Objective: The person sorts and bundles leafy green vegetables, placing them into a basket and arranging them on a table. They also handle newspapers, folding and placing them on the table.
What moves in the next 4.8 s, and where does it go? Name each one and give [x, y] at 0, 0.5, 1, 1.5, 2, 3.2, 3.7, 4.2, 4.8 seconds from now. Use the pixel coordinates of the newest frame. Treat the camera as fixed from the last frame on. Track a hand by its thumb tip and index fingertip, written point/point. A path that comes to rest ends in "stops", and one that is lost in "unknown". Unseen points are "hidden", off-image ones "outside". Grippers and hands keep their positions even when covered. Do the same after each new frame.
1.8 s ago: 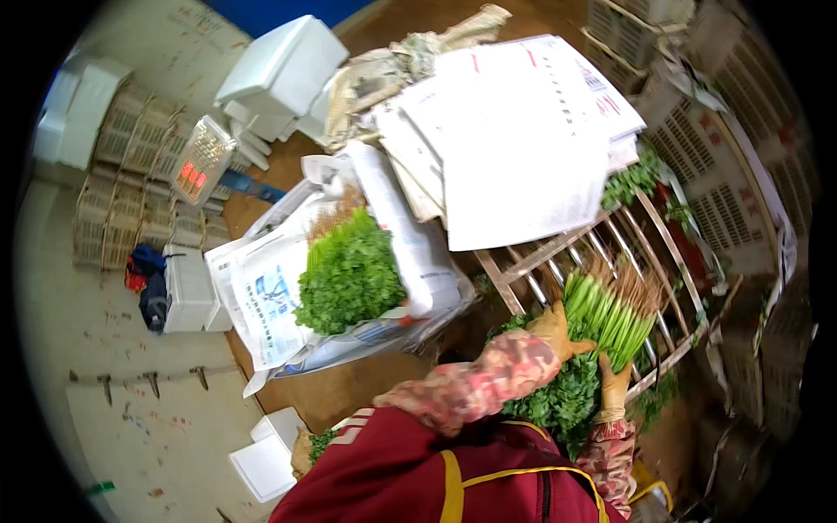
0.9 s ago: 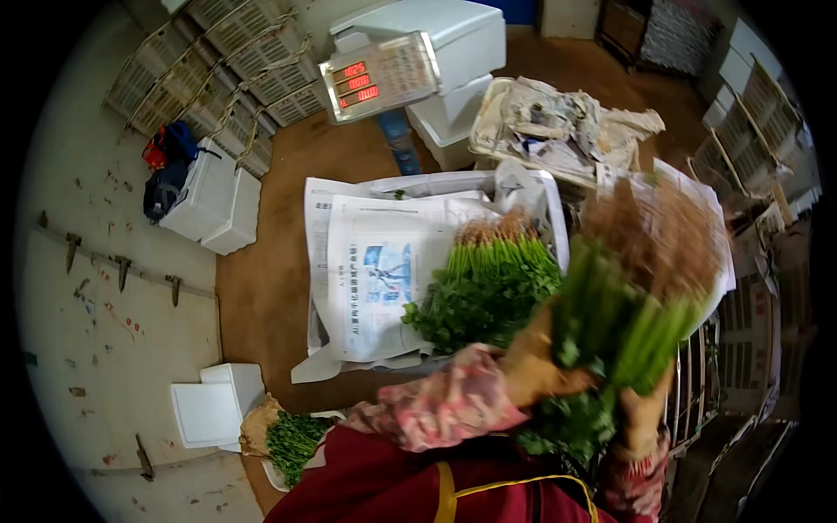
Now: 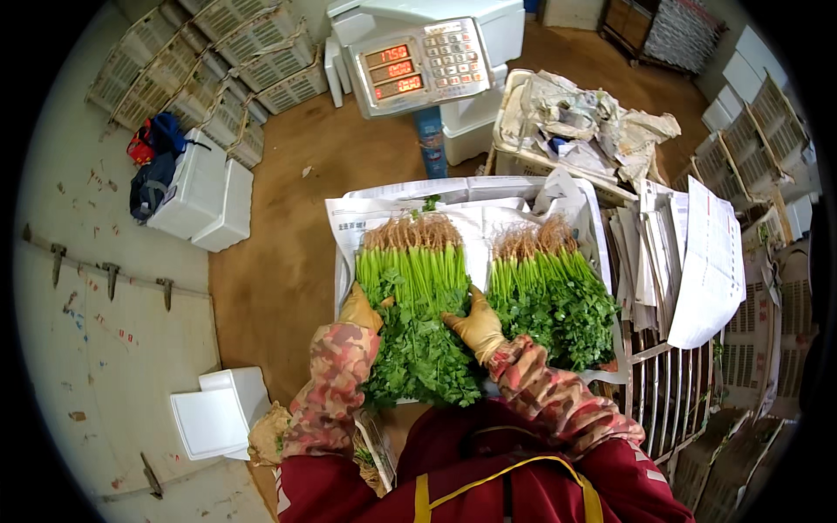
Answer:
bunch of leafy greens with roots: [416, 307] [408, 294] [409, 297] [419, 279] stops
bunch of leafy greens with roots: [549, 294] [549, 294] [563, 284] [563, 284] [551, 297] hidden hidden hidden hidden
bunch of leafy greens with roots: hidden hidden hidden hidden hidden [558, 498] [554, 499] [547, 512] [546, 512]
left hand: [375, 296]/[358, 284] [480, 309]/[478, 298] [466, 325]/[462, 321] [532, 284]/[508, 275] [512, 271]/[498, 253] [597, 500]/[604, 504] [571, 520]/[577, 519] [567, 516]/[582, 508] [568, 519]/[580, 509]
right hand: [443, 316]/[475, 285] [483, 346]/[478, 326] [517, 327]/[512, 318] [569, 347]/[577, 308] [553, 320]/[558, 310] [559, 511]/[561, 512] [560, 514]/[555, 515] [556, 513]/[555, 513] [559, 512]/[564, 509]

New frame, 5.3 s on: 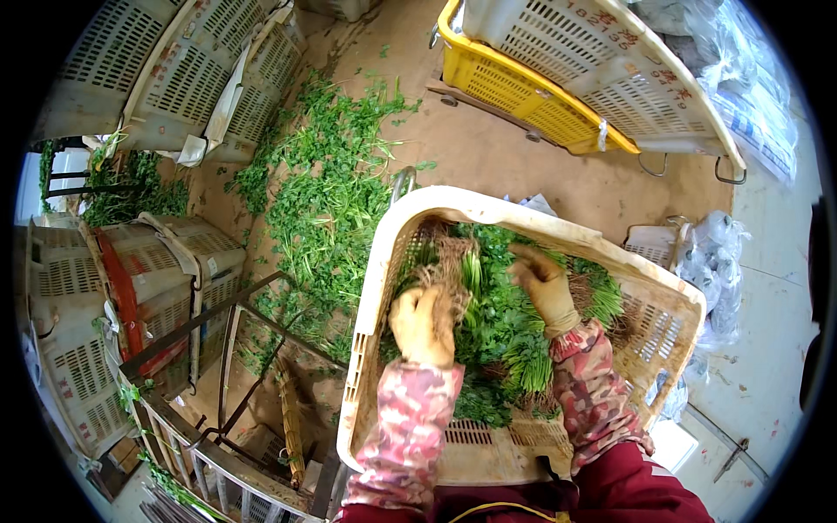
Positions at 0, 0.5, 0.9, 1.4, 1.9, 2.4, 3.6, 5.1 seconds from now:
bunch of leafy greens with roots: [463, 288] [459, 326] [434, 376] [444, 504] outside [276, 501] outside [277, 514]
left hand: [438, 303]/[435, 285] [415, 350]/[413, 356] [440, 365]/[401, 342] [343, 522]/outside outside [221, 490]/[223, 482] outside [271, 522]/[253, 502]
right hand: [513, 267]/[509, 249] [492, 245]/[447, 260] [431, 383]/[415, 340] outside/[487, 458] outside/[227, 522] [225, 502]/[223, 447] outside/[172, 522] [196, 468]/[196, 447]

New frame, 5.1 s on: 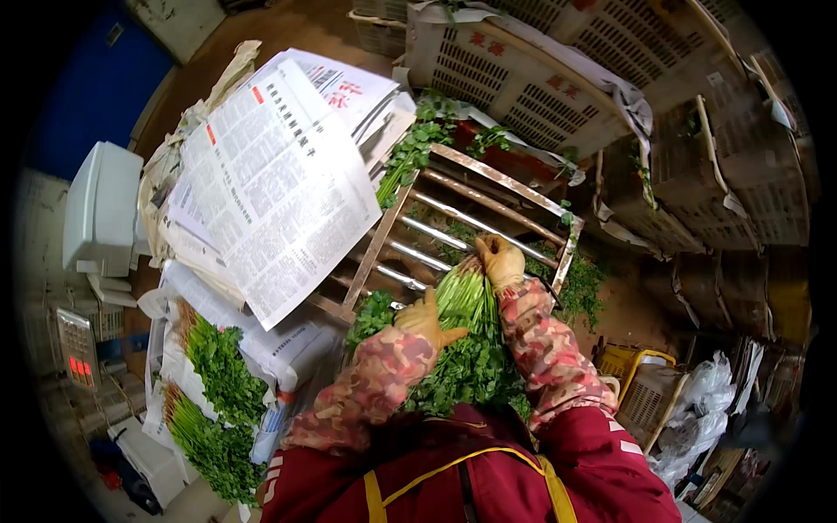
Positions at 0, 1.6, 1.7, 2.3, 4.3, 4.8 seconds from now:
bunch of leafy greens with roots: [467, 337] [239, 401] [220, 411] [235, 391] [201, 395] [201, 395]
left hand: [466, 336]/[424, 287] [241, 453]/[205, 396] [219, 455]/[191, 403] [207, 401]/[199, 407] [247, 389]/[224, 366] [250, 387]/[222, 370]
right hand: [477, 240]/[488, 240] [292, 441]/[282, 402] [260, 444]/[248, 406] [219, 377]/[236, 336] [188, 150]/[197, 136] [191, 436]/[177, 426]

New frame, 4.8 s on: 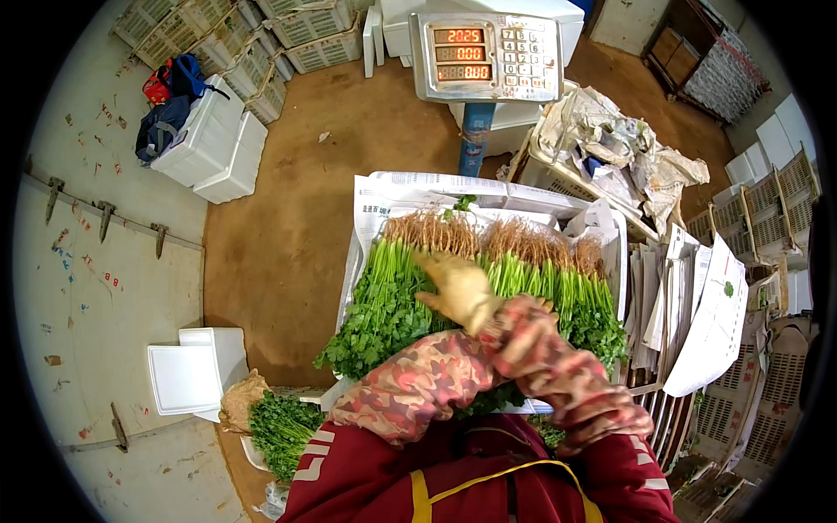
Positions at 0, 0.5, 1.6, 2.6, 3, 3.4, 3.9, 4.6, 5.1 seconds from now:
printed newspaper sheet: [713, 318] [713, 318] [713, 318] [726, 420] [720, 427] [673, 370] [554, 299] [516, 306] [516, 306]
left hand: [547, 353]/[557, 319] [549, 348]/[558, 315] [545, 288]/[551, 258] [695, 375]/[705, 354] [714, 406]/[715, 396] [636, 287]/[633, 282] [389, 258]/[400, 249] [250, 269]/[260, 254] [434, 379]/[445, 345]
right hand: [425, 285]/[423, 253] [757, 306]/[747, 280] [518, 355]/[517, 347] [759, 432]/[754, 416] [731, 400]/[721, 392] [733, 384]/[727, 377] [671, 321]/[661, 318] [701, 337]/[702, 324] [631, 370]/[630, 345]

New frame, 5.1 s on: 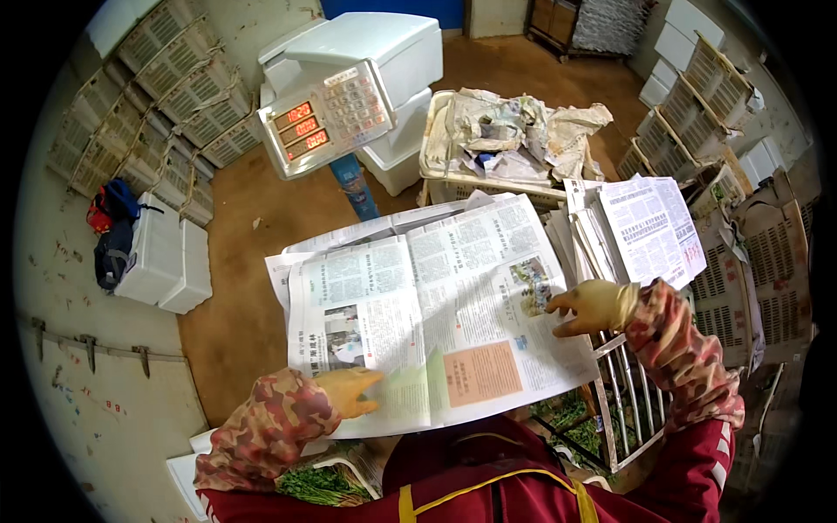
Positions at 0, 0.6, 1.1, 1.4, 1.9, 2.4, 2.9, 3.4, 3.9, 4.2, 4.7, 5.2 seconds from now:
printed newspaper sheet: [425, 320] [416, 317] [441, 320] [513, 331] stops
bunch of leafy greens with roots: hidden hidden hidden hidden [530, 521] [530, 521] [522, 516] [529, 518] outside [544, 520] [542, 512] [548, 521]
left hand: [378, 405]/[381, 374] [395, 298]/[385, 273] [386, 282]/[382, 264] [360, 261]/[357, 247] [565, 450]/[581, 442] [558, 515]/[567, 519] outside outside outside outside outside outside
right hand: [553, 336]/[552, 312] [456, 280]/[473, 249] [465, 288]/[480, 263] [514, 426]/[528, 400] outside outside outside outside outside outside outside outside

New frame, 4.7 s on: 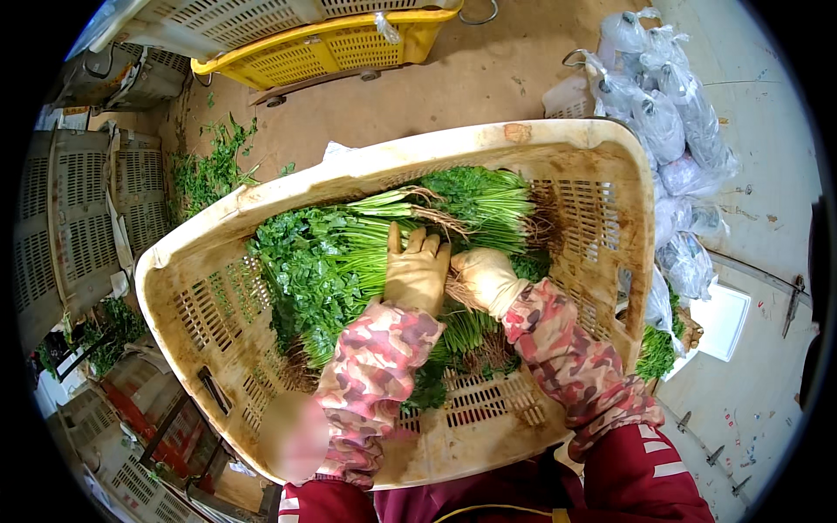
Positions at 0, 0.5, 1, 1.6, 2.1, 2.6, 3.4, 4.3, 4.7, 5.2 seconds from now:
bunch of leafy greens with roots: [362, 255] [353, 261] [342, 261] [343, 263] [332, 267] outside outside outside outside [275, 521]
left hand: [430, 266]/[436, 236] [422, 280]/[421, 266] [400, 312]/[412, 300] [391, 316]/[400, 302] [370, 335]/[363, 331] unknown
right hand: [456, 269]/[454, 265] [482, 247]/[488, 234] [435, 242]/[433, 236] [420, 259]/[410, 248] [385, 278]/[379, 255] outside outside outside outside/[220, 501] [204, 500]/[200, 493]

